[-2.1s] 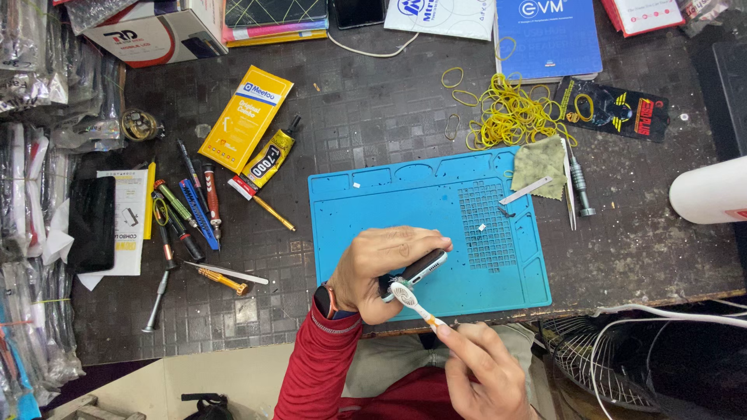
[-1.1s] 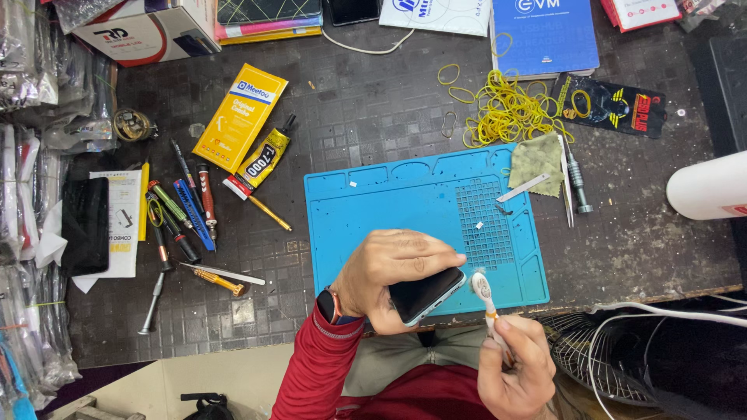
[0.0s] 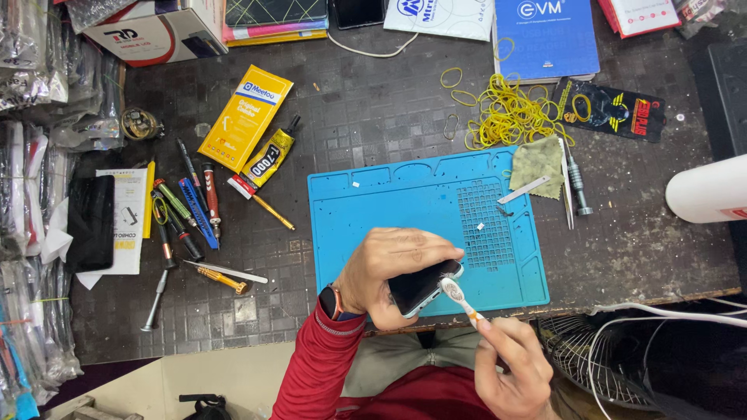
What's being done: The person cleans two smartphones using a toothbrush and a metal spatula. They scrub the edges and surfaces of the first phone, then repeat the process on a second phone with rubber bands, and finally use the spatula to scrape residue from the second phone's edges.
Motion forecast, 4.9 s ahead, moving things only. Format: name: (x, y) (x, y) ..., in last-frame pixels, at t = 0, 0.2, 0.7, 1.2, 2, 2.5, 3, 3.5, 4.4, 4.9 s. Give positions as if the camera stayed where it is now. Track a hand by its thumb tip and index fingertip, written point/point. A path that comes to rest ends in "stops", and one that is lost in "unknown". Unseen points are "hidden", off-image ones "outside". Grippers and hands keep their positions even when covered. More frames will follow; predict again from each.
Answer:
white and orange toothbrush: (475, 317) (478, 315) (516, 298) (461, 285) (440, 293) (442, 294) (468, 315) (468, 320) (469, 317) (471, 315)
black-screen smartphone with pale edges: (421, 285) (422, 284) (407, 228) (370, 194) (379, 202) (381, 203) (407, 204) stops
left hand: (421, 299)/(455, 252) (421, 302)/(459, 249) (405, 257)/(414, 206) (368, 190)/(389, 171) (369, 196)/(406, 185) (365, 195)/(411, 186) (343, 194)/(427, 173) (342, 197)/(431, 175) stops
right hand: (487, 334)/(489, 316) (490, 337)/(492, 319) (502, 330)/(530, 306) (467, 319)/(469, 288) (451, 319)/(448, 296) (455, 319)/(450, 297) (477, 330)/(481, 316) (475, 332)/(482, 320) (479, 334)/(483, 318) (481, 332)/(486, 315)

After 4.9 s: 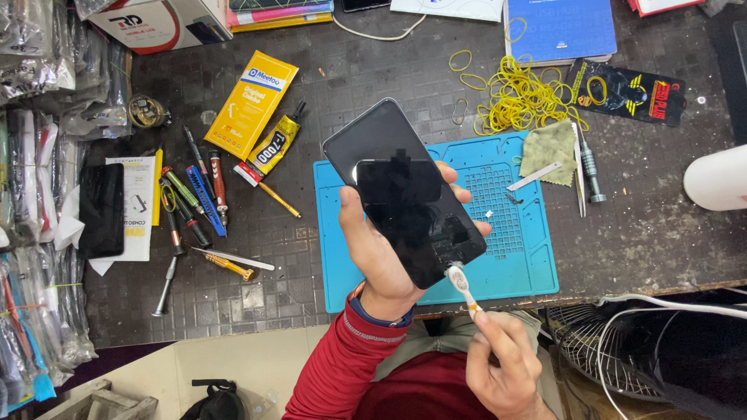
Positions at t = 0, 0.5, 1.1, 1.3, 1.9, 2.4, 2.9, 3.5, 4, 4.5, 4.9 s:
white and orange toothbrush: (474, 308) (475, 307) (488, 308) (497, 304) (467, 308) (454, 310) (468, 301) (473, 292) (467, 297) (444, 309) (453, 320)
black-screen smartphone with pale edges: (404, 192) (404, 193) (398, 190) (399, 189) (393, 189) (383, 196) (381, 203) stops
left hand: (339, 190)/(427, 161) (339, 189)/(427, 164) (331, 185)/(423, 161) (333, 185)/(427, 160) (334, 187)/(418, 159) (325, 191)/(400, 164) (333, 193)/(395, 167) (358, 198)/(399, 173) (364, 201)/(397, 171) (366, 199)/(403, 170) (366, 199)/(404, 168)
right hand: (484, 326)/(488, 309) (485, 324)/(488, 308) (495, 330)/(501, 309) (500, 327)/(510, 310) (482, 327)/(480, 310) (469, 332)/(466, 311) (481, 329)/(481, 305) (484, 324)/(484, 298) (477, 324)/(478, 301) (457, 331)/(455, 314) (464, 332)/(466, 323)

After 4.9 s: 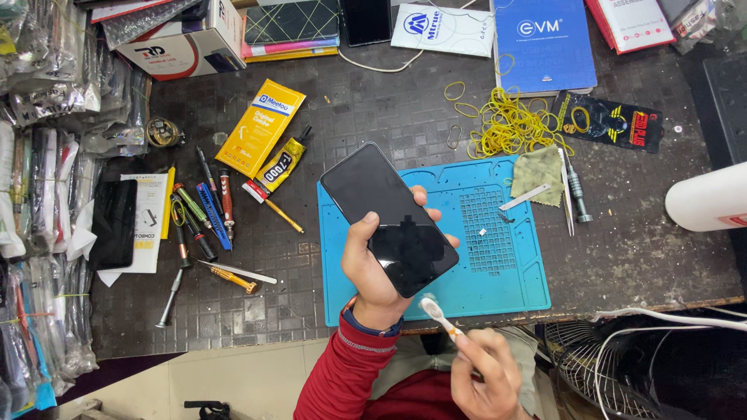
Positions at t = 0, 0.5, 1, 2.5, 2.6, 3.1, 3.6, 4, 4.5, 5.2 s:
white and orange toothbrush: (453, 333) (489, 315) (513, 276) (500, 268) (502, 267) (497, 271) stops
black-screen smartphone with pale edges: (389, 219) (391, 221) (326, 175) (224, 86) stops
smartphone wrapped in yellow rubber bands: (292, 22) (292, 22) (292, 22) (292, 22) (292, 22) (292, 22) (292, 22) (307, 17) (310, 17) outside
left hand: (371, 215)/(406, 187) (367, 215)/(414, 191) (314, 166)/(317, 145) (218, 72)/(196, 85) (214, 60)/(159, 69) outside outside (317, 45)/outside (323, 43)/outside (284, 8)/outside
right hand: (463, 345)/(466, 335) (488, 331)/(500, 317) (506, 300)/(527, 279) (497, 293)/(511, 272) (499, 293)/(513, 273) (497, 294)/(508, 274) stops

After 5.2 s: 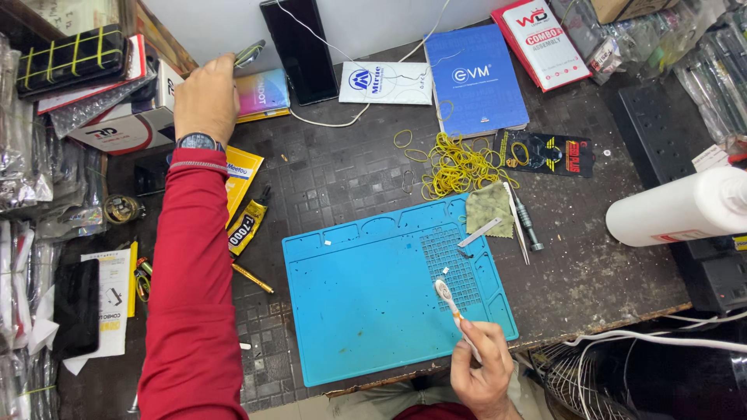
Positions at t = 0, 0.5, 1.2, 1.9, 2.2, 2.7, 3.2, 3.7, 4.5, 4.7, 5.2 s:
white and orange toothbrush: (459, 317) (465, 319) (473, 335) (459, 340) (470, 344) (468, 343) (470, 344) (466, 348) (483, 349) (494, 349) (455, 350)
smartphone wrapped in yellow rubber bands: (237, 61) (298, 184) (412, 301) (416, 296) (415, 301) (419, 303) (417, 306) (415, 305) (411, 309) (405, 311) (403, 312)
left hand: (231, 82)/(230, 59) (298, 199)/(295, 186) (410, 316)/(413, 292) (413, 315)/(414, 288) (413, 319)/(416, 292) (413, 320)/(416, 291) (412, 323)/(417, 293) (410, 320)/(415, 294) (415, 313)/(427, 281) (414, 312)/(422, 284) (413, 309)/(417, 283)
right hand: (463, 339)/(469, 319) (468, 344)/(475, 323) (476, 353)/(484, 340) (473, 374)/(468, 346) (490, 383)/(484, 352) (487, 385)/(480, 353) (488, 381)/(482, 353) (487, 391)/(476, 355) (489, 382)/(494, 352) (501, 383)/(506, 357) (479, 393)/(466, 356)

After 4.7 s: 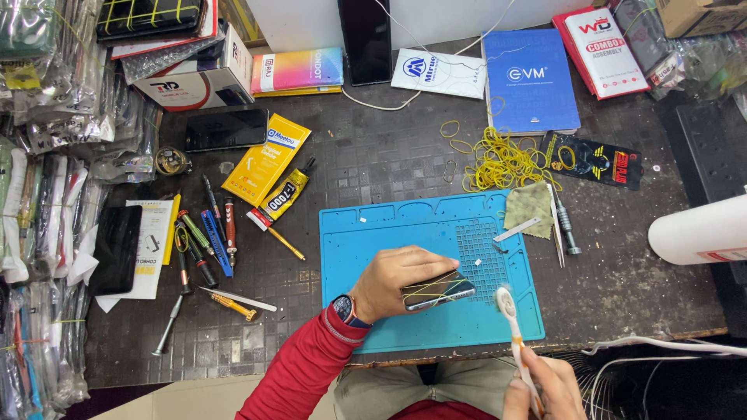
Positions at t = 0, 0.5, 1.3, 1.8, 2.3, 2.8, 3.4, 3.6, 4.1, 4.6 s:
white and orange toothbrush: (517, 342) (479, 337) (495, 333) (483, 334) (484, 330) (493, 328) (490, 329) (490, 328) (483, 386) (447, 316)
right hand: (521, 376)/(530, 351) (499, 382)/(490, 343) (510, 377)/(507, 340) (502, 373)/(497, 341) (505, 370)/(498, 334) (511, 372)/(509, 340) (501, 370)/(503, 335) (504, 373)/(502, 340) (464, 354)/(469, 347) (441, 309)/(454, 301)

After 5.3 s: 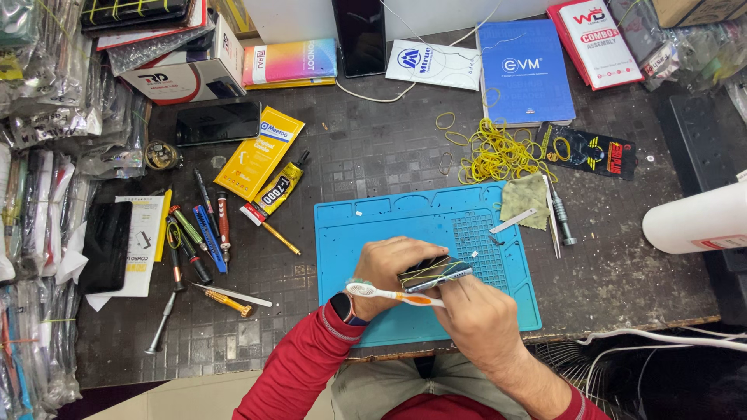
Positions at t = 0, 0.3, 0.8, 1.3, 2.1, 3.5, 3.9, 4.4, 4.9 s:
white and orange toothbrush: (411, 299) (410, 287) (436, 285) (460, 310) (343, 317) (495, 314) (480, 313) (476, 306) (513, 317)
smartphone wrapped in yellow rubber bands: (434, 273) (427, 260) (430, 255) (427, 260) (433, 272) (433, 274) (430, 275) (426, 274) (433, 275)
left hand: (445, 292)/(443, 251) (438, 278)/(439, 245) (441, 264)/(439, 244) (439, 266)/(439, 247) (435, 271)/(443, 250) stops
right hand: (433, 294)/(444, 290) (428, 285)/(436, 271) (436, 279)/(453, 267) (451, 301)/(464, 281) (350, 335)/(350, 293) (499, 352)/(507, 314) (488, 349)/(488, 309) (485, 346)/(483, 304) (512, 350)/(523, 313)

